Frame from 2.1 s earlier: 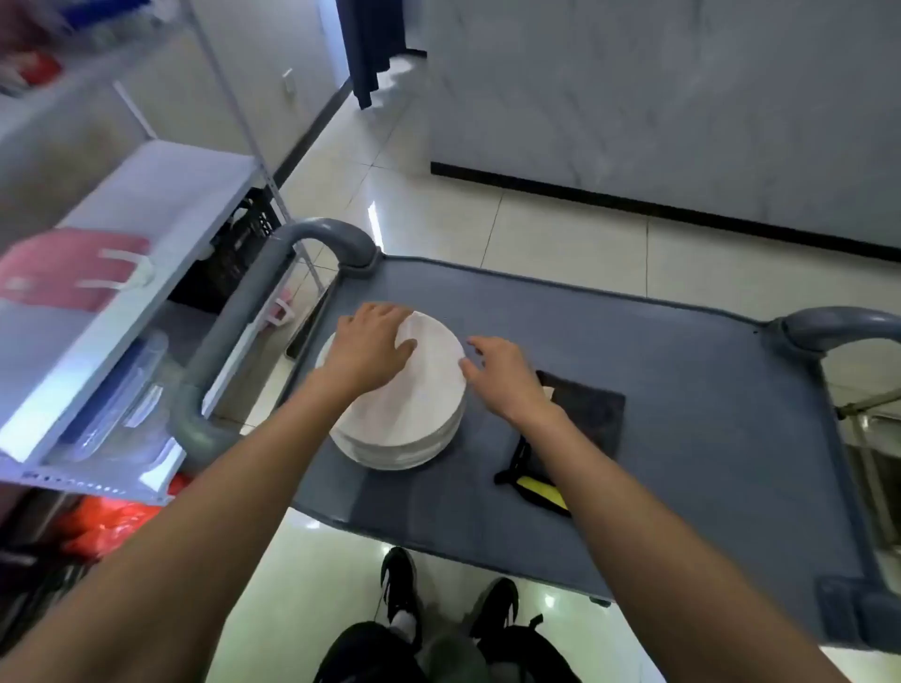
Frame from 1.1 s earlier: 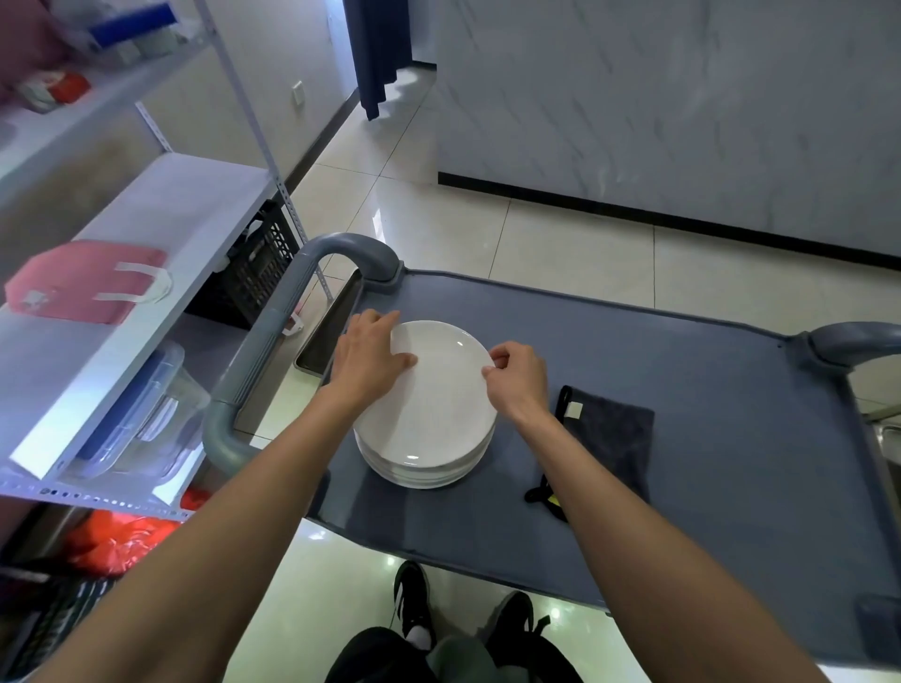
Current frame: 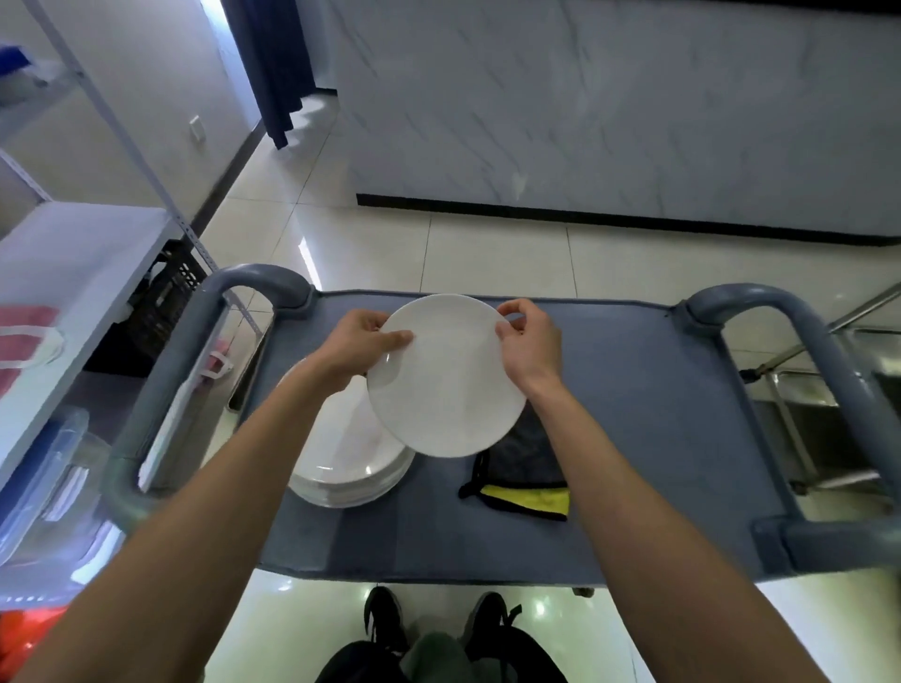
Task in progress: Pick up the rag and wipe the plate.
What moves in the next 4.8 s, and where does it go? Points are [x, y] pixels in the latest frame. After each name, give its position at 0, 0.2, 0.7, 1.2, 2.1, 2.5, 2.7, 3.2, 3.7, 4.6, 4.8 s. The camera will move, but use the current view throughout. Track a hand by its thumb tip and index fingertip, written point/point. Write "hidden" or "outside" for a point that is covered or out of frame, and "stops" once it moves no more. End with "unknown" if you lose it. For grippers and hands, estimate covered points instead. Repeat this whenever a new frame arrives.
white round plate: [446, 375] [467, 363] [463, 338] [458, 335] [472, 330] [505, 338] [506, 343] [507, 352] [499, 349] [484, 324] [485, 324]
dark gray and yellow rag: [524, 460] [524, 460] [524, 460] [524, 444] [561, 390] [527, 320] [518, 322] [514, 316] [535, 319] [531, 329] [534, 328]
left hand: [409, 334]/[411, 338] [427, 325]/[430, 324] [420, 312]/[425, 311] [418, 311]/[425, 312] [431, 314]/[436, 311] [460, 318]/[470, 317] [461, 319]/[470, 318] [462, 324]/[468, 321] [450, 328]/[456, 322] [435, 315]/[440, 308] [438, 318]/[442, 310]
right hand: [505, 322]/[499, 313] [534, 318]/[530, 310] [524, 413]/[536, 394] [474, 450]/[510, 406] [567, 379]/[564, 367] [513, 316]/[525, 291] [492, 318]/[501, 295] [485, 316]/[480, 280] [520, 292]/[526, 266] [534, 301]/[560, 267] [536, 298]/[562, 275]

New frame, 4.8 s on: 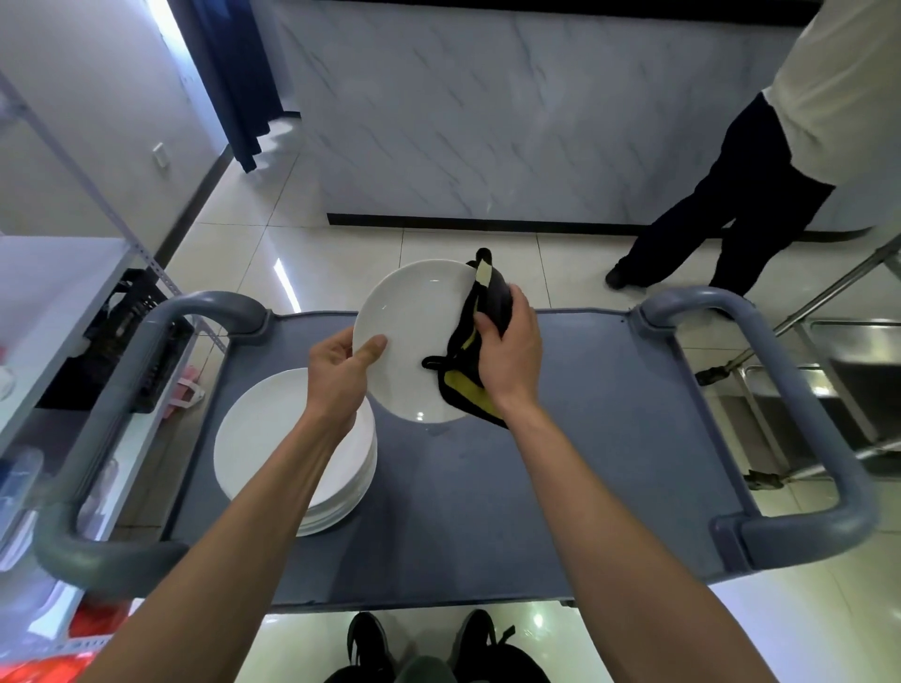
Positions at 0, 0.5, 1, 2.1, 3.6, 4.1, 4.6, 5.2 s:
white round plate: [428, 341] [423, 350] [427, 366] [419, 362] [440, 335] [431, 311] [432, 303] [426, 326]
dark gray and yellow rag: [474, 342] [471, 336] [470, 342] [470, 353] [452, 348] [479, 328] [456, 353] [471, 326]
left hand: [382, 338]/[385, 329] [378, 344]/[380, 336] [410, 305]/[416, 314] [392, 322]/[388, 322] [393, 311]/[403, 314] [380, 294]/[384, 288] [383, 291]/[391, 288] [377, 308]/[381, 301]
right hand: [481, 312]/[505, 288] [474, 315]/[476, 292] [469, 320]/[469, 292] [474, 332]/[480, 301] [419, 351]/[422, 303] [467, 324]/[482, 284] [423, 362]/[436, 320] [463, 309]/[483, 266]

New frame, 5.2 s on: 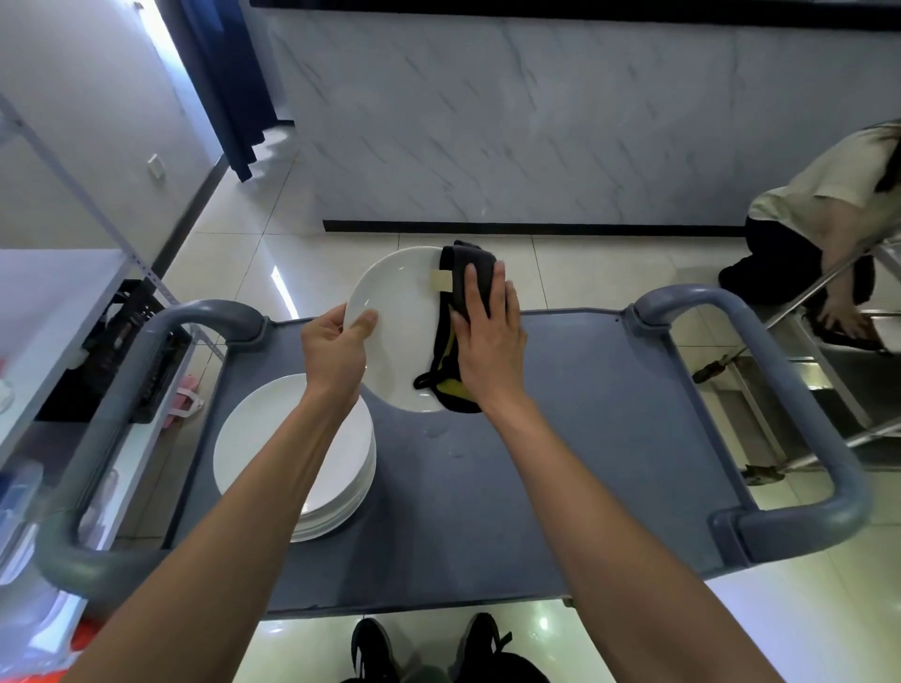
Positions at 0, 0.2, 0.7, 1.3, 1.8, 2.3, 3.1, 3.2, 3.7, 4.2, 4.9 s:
white round plate: [421, 330] [420, 334] [411, 337] [424, 340] [431, 331] [413, 317] [436, 291] [437, 293] [443, 311] [431, 313] [429, 301]
dark gray and yellow rag: [466, 328] [463, 330] [464, 340] [475, 336] [477, 343] [462, 351] [452, 331] [458, 323] [446, 305] [477, 321] [446, 301]
left hand: [373, 313]/[376, 305] [371, 314]/[375, 307] [368, 312]/[376, 305] [373, 315]/[378, 326] [403, 313]/[413, 334] [385, 329]/[384, 319] [405, 311]/[401, 275] [406, 314]/[402, 276] [402, 324]/[406, 275] [397, 334]/[394, 294] [394, 319]/[393, 282]
right hand: [458, 311]/[476, 269] [464, 310]/[484, 266] [467, 317]/[474, 296] [490, 332]/[487, 311] [487, 345]/[475, 324] [467, 356]/[456, 333] [440, 306]/[444, 265] [436, 297]/[441, 254] [407, 280]/[399, 242] [482, 275]/[488, 256] [408, 257]/[406, 225]

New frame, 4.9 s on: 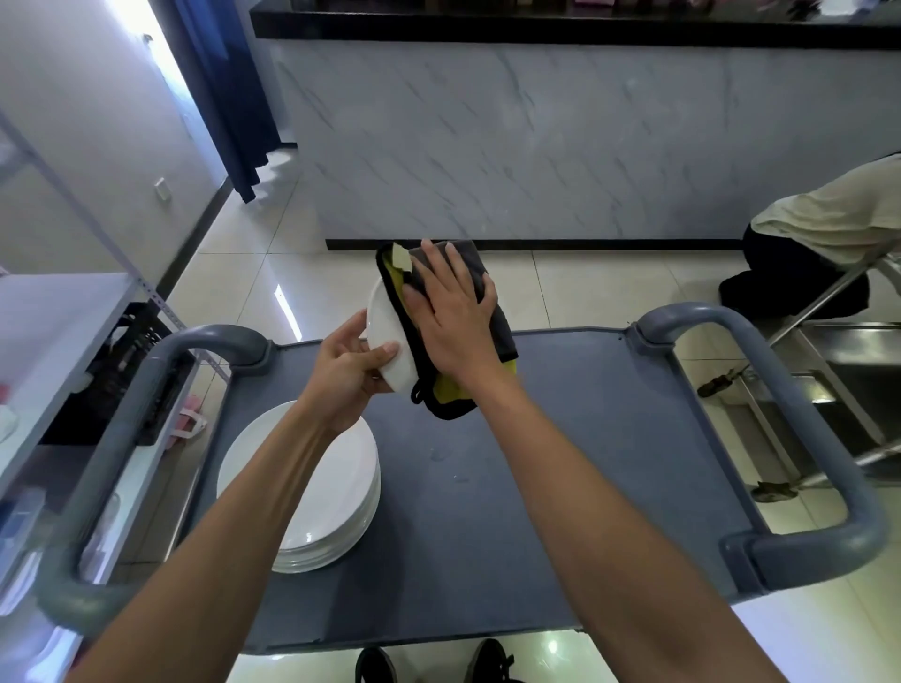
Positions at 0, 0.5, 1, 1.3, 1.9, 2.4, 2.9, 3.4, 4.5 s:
white round plate: [432, 327] [421, 314] [424, 297] [419, 298] [430, 317] [442, 318] [469, 333] [520, 372] [554, 415]
dark gray and yellow rag: [449, 327] [470, 327] [446, 334] [448, 333] [458, 350] [468, 359] [511, 369] [579, 403] [654, 464]
left hand: [398, 346]/[397, 308] [384, 336]/[384, 302] [390, 316]/[389, 288] [387, 321]/[382, 288] [400, 336]/[398, 301] [411, 342]/[405, 301] [437, 354]/[439, 315] [479, 392]/[505, 367] [510, 467]/[555, 450]
right hand: [412, 285]/[409, 252] [467, 283]/[476, 255] [412, 307]/[424, 276] [428, 292]/[437, 260] [441, 316]/[452, 266] [470, 319]/[491, 289] [526, 331]/[531, 306] [584, 373]/[587, 345] [659, 443]/[666, 417]

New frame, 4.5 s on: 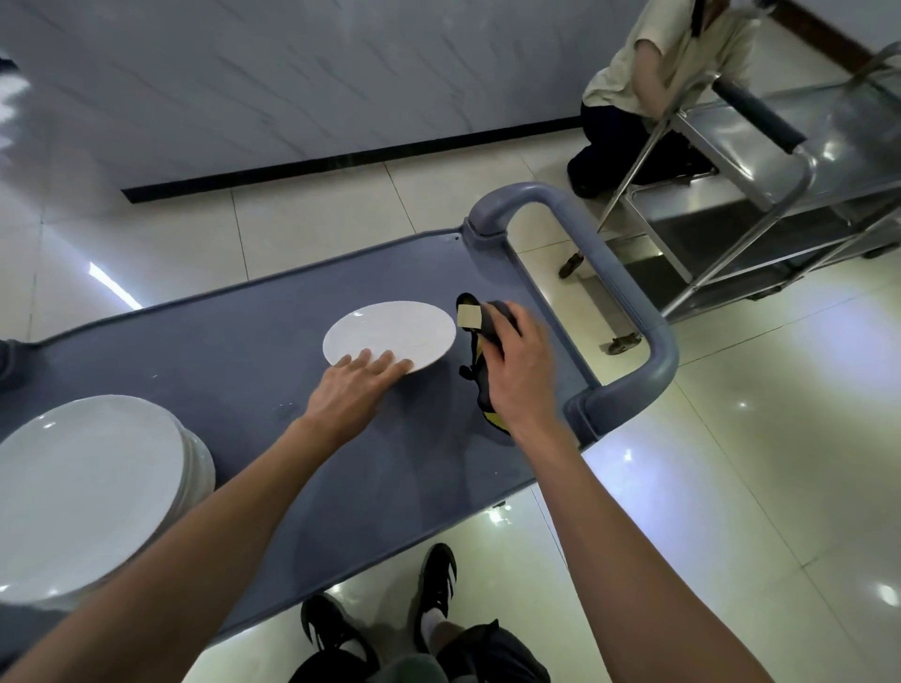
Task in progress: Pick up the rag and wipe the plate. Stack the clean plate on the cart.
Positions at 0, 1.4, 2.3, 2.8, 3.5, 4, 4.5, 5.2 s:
white round plate: [390, 337] [388, 351] stops
dark gray and yellow rag: [486, 359] [461, 359] [203, 397] [114, 439] [148, 436] [137, 439] [151, 432] [130, 394]
white round plate: [82, 497] [82, 497] [82, 497] [82, 497] [89, 490] [76, 492] [68, 478] [138, 367]
left hand: [357, 404]/[398, 372] [369, 420]/[388, 385] [104, 459]/[97, 422] [31, 506]/outside [29, 510]/outside [10, 512]/outside outside [48, 395]/[38, 367]
right hand: [486, 338]/[489, 310] [460, 338]/[457, 310] [186, 371]/[162, 334] [89, 418]/[53, 388] [126, 415]/[97, 385] [116, 418]/[83, 390] [134, 410]/[103, 379] [83, 355]/[60, 316]

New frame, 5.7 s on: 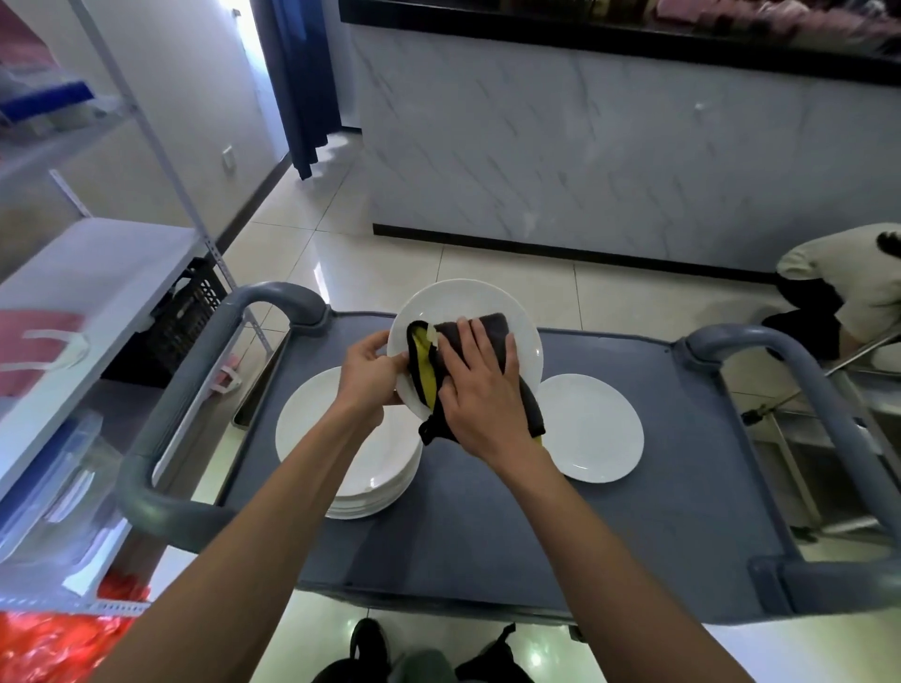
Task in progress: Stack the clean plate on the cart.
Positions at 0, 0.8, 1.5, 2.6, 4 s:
dark gray and yellow rag: [472, 377] [471, 325] [516, 352] [517, 364] [513, 347]
white round plate: [465, 353] [481, 367] [469, 336] [465, 359] [493, 351]
left hand: [411, 352]/[413, 334] [429, 351]/[437, 327] [418, 337]/[417, 312] [418, 327]/[414, 315] [451, 305]/[465, 303]
right hand: [449, 375]/[443, 336] [443, 312]/[440, 275] [523, 320]/[540, 286] [523, 331]/[524, 308] [483, 330]/[491, 288]

